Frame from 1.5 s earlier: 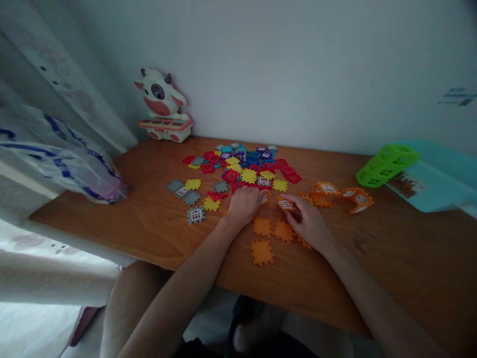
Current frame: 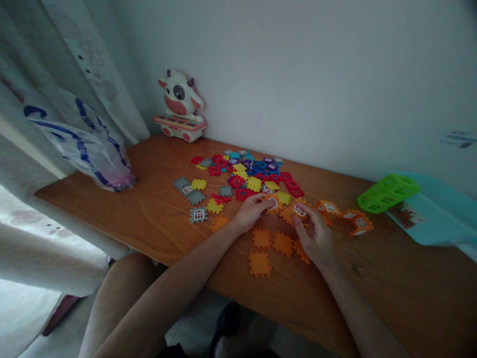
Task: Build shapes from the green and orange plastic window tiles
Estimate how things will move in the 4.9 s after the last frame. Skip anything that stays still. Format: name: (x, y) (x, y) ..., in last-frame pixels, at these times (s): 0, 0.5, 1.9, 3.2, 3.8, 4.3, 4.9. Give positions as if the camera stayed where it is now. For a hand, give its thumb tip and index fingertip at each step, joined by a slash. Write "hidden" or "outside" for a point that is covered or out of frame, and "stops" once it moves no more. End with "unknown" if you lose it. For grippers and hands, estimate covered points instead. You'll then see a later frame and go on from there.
orange tile with white window: (271, 204) (275, 208) (276, 206) (282, 215) (252, 182) (245, 181) (256, 195)
orange tile with white window: (300, 211) (295, 213) (293, 216) (303, 222) (269, 176) (260, 174) (271, 189)
left hand: (281, 201)/(275, 201) (283, 202)/(279, 204) (287, 209)/(281, 214) (292, 222)/(285, 224) (266, 184)/(263, 186) (258, 180)/(254, 181) (274, 192)/(273, 194)
right hand: (296, 217)/(295, 205) (294, 213)/(296, 211) (295, 213)/(292, 216) (292, 214)/(292, 220) (307, 209)/(302, 211) (282, 224)/(285, 216) (293, 219)/(287, 215)

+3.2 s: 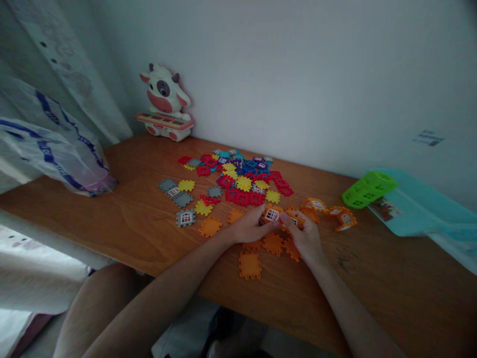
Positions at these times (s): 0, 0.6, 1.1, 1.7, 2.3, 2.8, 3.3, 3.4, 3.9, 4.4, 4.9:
orange tile with white window: (271, 215) (241, 182) (233, 181) (245, 195) (256, 207) (258, 221) (258, 223) (259, 224) (261, 216) (264, 210) (267, 214)
orange tile with white window: (292, 221) (257, 175) (248, 173) (260, 188) (272, 204) (275, 216) (275, 218) (276, 219) (279, 214) stops
plain orange tile: (277, 214) (277, 214) (276, 218) (281, 216) (294, 210) (294, 211) (294, 212) (295, 213) (301, 214) (292, 219) (292, 220)
left hand: (281, 222)/(274, 223) (255, 183)/(252, 185) (247, 180)/(243, 181) (262, 191)/(262, 194) (272, 209)/(274, 207) (277, 214)/(263, 226) (278, 215)/(265, 226) (278, 215)/(266, 227) (278, 212)/(278, 214) (273, 204)/(275, 209) (278, 214)/(276, 206)
right hand: (281, 213)/(282, 219) (296, 207)/(291, 209) (272, 223)/(275, 214) (282, 218)/(277, 213) (288, 210)/(289, 211) (291, 209)/(289, 209) (286, 210)/(282, 213) (284, 212)/(281, 214) (285, 211)/(285, 213) (281, 214)/(281, 212) (282, 215)/(281, 214)

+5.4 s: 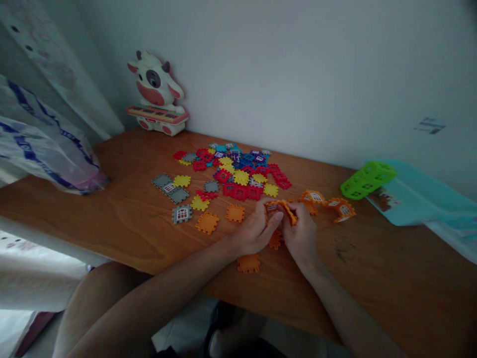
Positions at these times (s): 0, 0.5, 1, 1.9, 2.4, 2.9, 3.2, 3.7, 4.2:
plain orange tile: (290, 212) (286, 212) (295, 211) (296, 213) (293, 211) (292, 212) (289, 210) (282, 207) (278, 209)
left hand: (279, 215)/(276, 202) (278, 213)/(274, 201) (290, 234)/(283, 199) (278, 217)/(285, 197) (275, 214)/(280, 198) (276, 215)/(281, 198) (276, 212)/(279, 197) (270, 204)/(272, 193) (271, 211)/(270, 195)
right hand: (281, 208)/(282, 208) (279, 211)/(279, 205) (285, 206)/(286, 202) (284, 206)/(282, 206) (283, 205)/(284, 203) (285, 207)/(287, 210) (282, 206)/(285, 205) (273, 212)/(279, 195) (291, 205)/(295, 198)

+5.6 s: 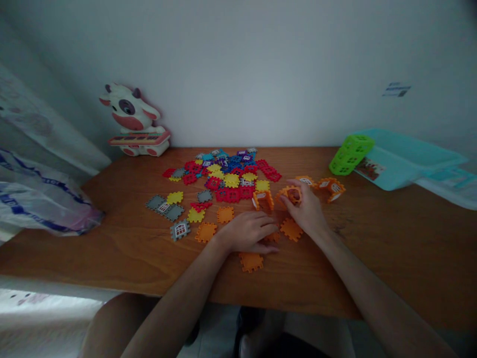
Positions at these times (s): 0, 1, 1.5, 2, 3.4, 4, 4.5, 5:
orange open-frame tile: (291, 195) (291, 190) (290, 191) (290, 197) (293, 191) (268, 206) stops
plain orange tile: (269, 233) (259, 203) (255, 199) (257, 199) (253, 199) (261, 198) (262, 194) (267, 198)
left hand: (281, 251)/(276, 233) (270, 211)/(263, 191) (258, 198)/(266, 198) (261, 197)/(270, 201) (249, 187)/(260, 189) (254, 192)/(262, 190) (255, 192)/(262, 187) (271, 218)/(269, 190)
right hand: (283, 195)/(286, 182) (288, 187)/(292, 187) (284, 190)/(286, 185) (274, 198)/(276, 189) (290, 188)/(281, 183) (262, 212)/(260, 205) (261, 214)/(259, 208) (266, 212)/(264, 207)

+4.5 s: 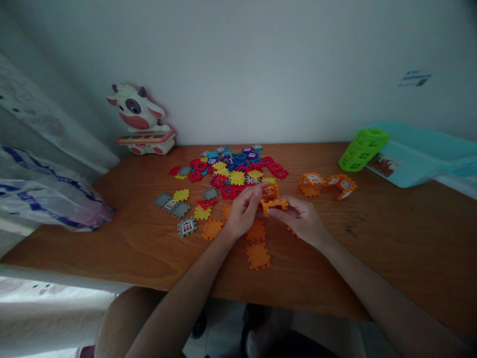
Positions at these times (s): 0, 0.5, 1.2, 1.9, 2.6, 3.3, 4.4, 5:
orange open-frame tile: (275, 205) (277, 202) (277, 200) (273, 200) (273, 195) (239, 171) (266, 190) (272, 194)
plain orange tile: (268, 192) (275, 196) (274, 196) (272, 196) (272, 192) (239, 174) (267, 193) (272, 197)
left hand: (262, 190)/(269, 185) (278, 216)/(276, 187) (271, 207)/(273, 186) (263, 191)/(268, 182) (269, 199)/(266, 180) (237, 177)/(233, 178) (259, 188)/(263, 191) (263, 195)/(265, 187)
right hand: (268, 212)/(266, 205) (273, 210)/(271, 205) (271, 209)/(269, 205) (280, 196)/(270, 197) (278, 200)/(268, 197) (286, 192)/(287, 189) (272, 203)/(275, 193) (274, 203)/(277, 195)

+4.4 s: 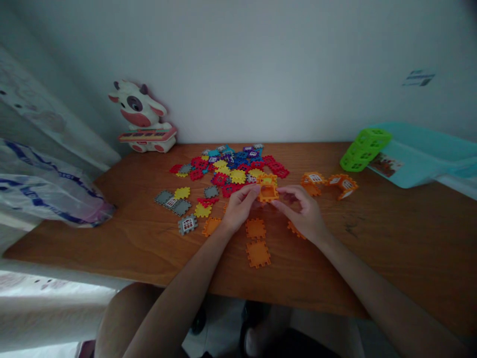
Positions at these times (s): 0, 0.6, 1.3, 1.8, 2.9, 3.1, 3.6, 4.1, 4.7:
orange open-frame tile: (268, 188) (274, 192) (275, 188) (277, 180) (284, 194) (283, 187) stops
plain orange tile: (268, 192) (274, 195) (275, 193) (282, 189) (288, 198) stops
left hand: (261, 187)/(264, 190) (265, 193)/(266, 186) (271, 202)/(264, 187) (269, 199)/(265, 187) (271, 210)/(273, 210) (273, 214)/(274, 215) (283, 232)/(283, 235) (279, 223)/(281, 222) (271, 221)/(272, 221)
right hand: (273, 202)/(276, 191) (275, 202)/(278, 194) (277, 202)/(278, 193) (289, 191)/(291, 189) (291, 198)/(288, 192) (293, 206)/(297, 191) (294, 230)/(292, 219) (293, 234)/(294, 222) (292, 237)/(295, 222)

